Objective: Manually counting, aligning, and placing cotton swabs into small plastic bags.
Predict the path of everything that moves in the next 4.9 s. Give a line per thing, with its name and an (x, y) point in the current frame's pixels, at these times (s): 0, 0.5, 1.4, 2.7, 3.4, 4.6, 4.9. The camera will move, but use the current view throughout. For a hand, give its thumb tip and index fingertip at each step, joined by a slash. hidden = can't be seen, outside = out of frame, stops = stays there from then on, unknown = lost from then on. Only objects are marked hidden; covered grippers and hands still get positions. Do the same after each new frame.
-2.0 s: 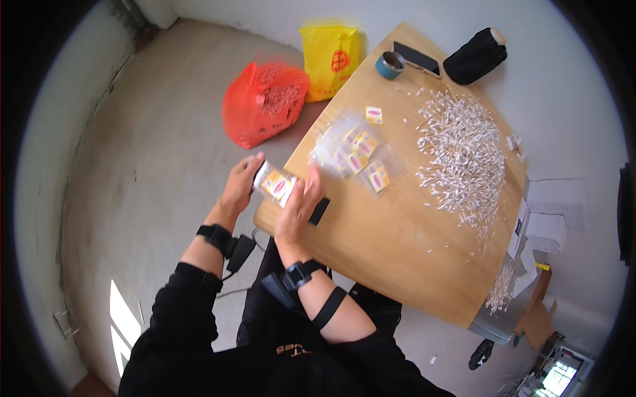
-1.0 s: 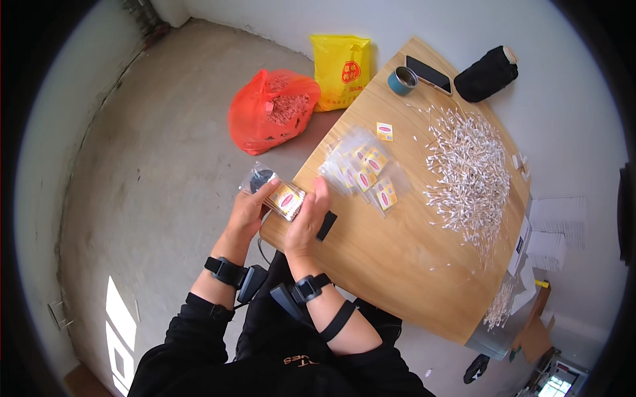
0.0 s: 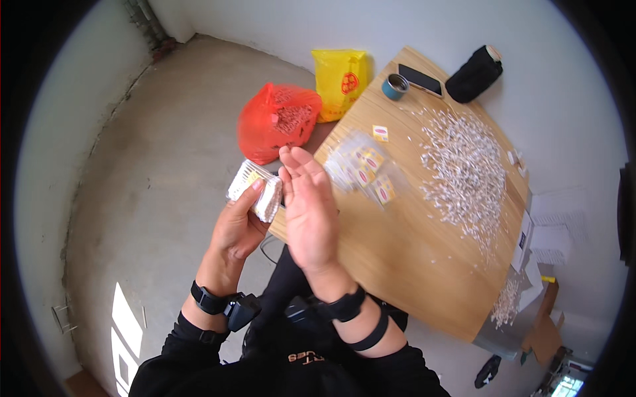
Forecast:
clear plastic bag filled with cotton swabs: (255, 190) (322, 252) (345, 270) (413, 264) (396, 280) stops
left hand: (251, 176)/(261, 170) (318, 233)/(329, 235) (347, 258)/(355, 249) (395, 264)/(398, 250) (387, 276)/(387, 268) (383, 275)/(383, 272) (383, 276)/(384, 273)
right hand: (308, 174)/(295, 148) (344, 256)/(348, 249) (380, 286)/(384, 284) (432, 281)/(435, 278) (402, 288)/(408, 282) stops

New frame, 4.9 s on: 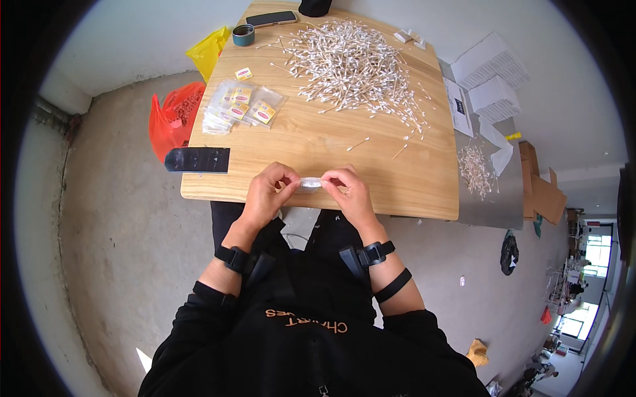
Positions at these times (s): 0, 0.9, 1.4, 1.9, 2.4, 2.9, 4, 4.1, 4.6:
clear plastic bag filled with cotton swabs: (311, 184) (310, 184) (309, 186) (304, 181) (305, 182) (302, 182) (301, 174) (300, 174) (310, 188)
left hand: (297, 184)/(295, 181) (301, 185)/(297, 182) (299, 185)/(294, 181) (294, 183)/(288, 177) (303, 175)/(300, 177) (297, 169)/(299, 178) (292, 164)/(299, 172) (291, 168)/(297, 172) (307, 176)/(305, 175)
right hand: (324, 182)/(325, 180) (318, 182)/(320, 178) (314, 184)/(316, 181) (317, 181)/(321, 176) (310, 173)/(301, 176) (316, 168)/(301, 175) (316, 159)/(300, 167) (317, 159)/(299, 169) (315, 182)/(310, 180)

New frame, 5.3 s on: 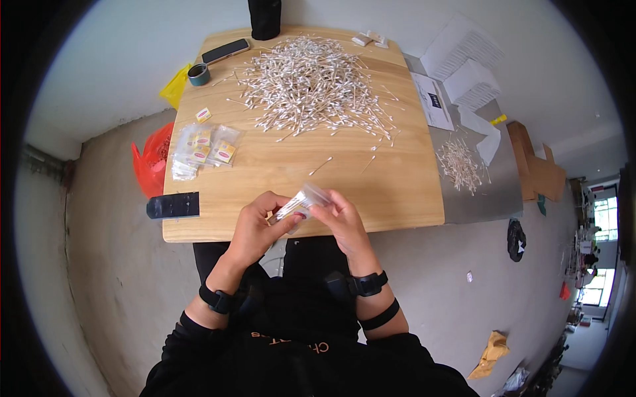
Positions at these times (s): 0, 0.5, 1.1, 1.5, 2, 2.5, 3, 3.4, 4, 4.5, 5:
clear plastic bag filled with cotton swabs: (300, 205) (294, 201) (284, 207) (280, 208) (356, 45) hidden hidden hidden hidden hidden hidden
teal metal cup: (199, 74) (199, 74) (199, 74) (199, 74) (199, 74) (199, 74) (199, 74) (201, 76) (196, 80) (130, 156) (69, 230)
left hand: (300, 219)/(295, 203) (301, 214)/(293, 196) (294, 209)/(286, 196) (292, 213)/(281, 203) (256, 221)/(250, 209) (226, 204)/(225, 199) (182, 125)/(170, 118) (209, 86)/(183, 79) (206, 86)/(187, 76) (158, 207)/(129, 120) (45, 196)/(52, 231)
right hand: (311, 206)/(308, 191) (316, 190)/(298, 185) (297, 208)/(279, 203) (292, 217)/(282, 209) (373, 115)/(373, 108) (286, 194)/(284, 193) (241, 364)/(166, 325) (298, 180)/(272, 201) (309, 189)/(303, 186) (308, 202)/(307, 204) (316, 195)/(313, 197)

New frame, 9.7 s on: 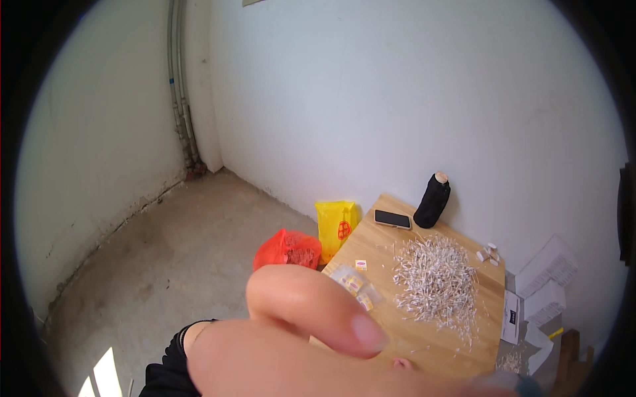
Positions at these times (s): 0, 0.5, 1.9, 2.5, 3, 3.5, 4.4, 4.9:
teal metal cup: hidden (378, 352) (202, 305) (252, 298) (336, 253) (355, 239) (369, 241) (369, 241)
left hand: (356, 359)/(317, 355) (397, 341)/(380, 339) (212, 329)/(187, 281) (259, 317)/(244, 280) (337, 263)/(331, 241) (358, 247)/(346, 229) outside outside
right hand: (394, 359)/(391, 359) (396, 361)/(392, 361) (278, 339)/(272, 333) (348, 349)/(348, 352) (407, 385)/(401, 381) (406, 388)/(402, 381) (409, 373)/(404, 376) (417, 368)/(412, 371)

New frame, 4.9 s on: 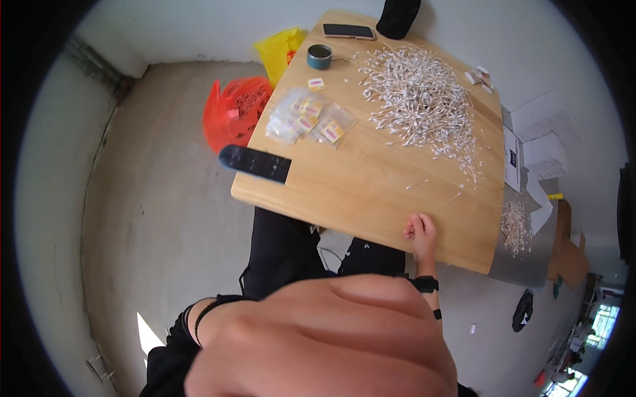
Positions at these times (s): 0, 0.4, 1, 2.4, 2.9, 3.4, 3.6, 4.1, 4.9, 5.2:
small bunch of cotton swabs: hidden hidden hidden (437, 171) (414, 172) (402, 146) (404, 156) (404, 160) (401, 170) hidden
left hand: outside (347, 292)/(344, 275) (379, 227)/(386, 195) (377, 203)/(379, 177) (382, 204)/(383, 175) unknown
right hand: (412, 214)/(407, 217) (407, 215)/(402, 216) (398, 216)/(394, 216) (436, 172)/(437, 170) (416, 175)/(415, 173) (403, 158)/(401, 148) (404, 161)/(403, 152) (403, 164)/(402, 154) (404, 173)/(405, 169) (405, 161)/(405, 153)

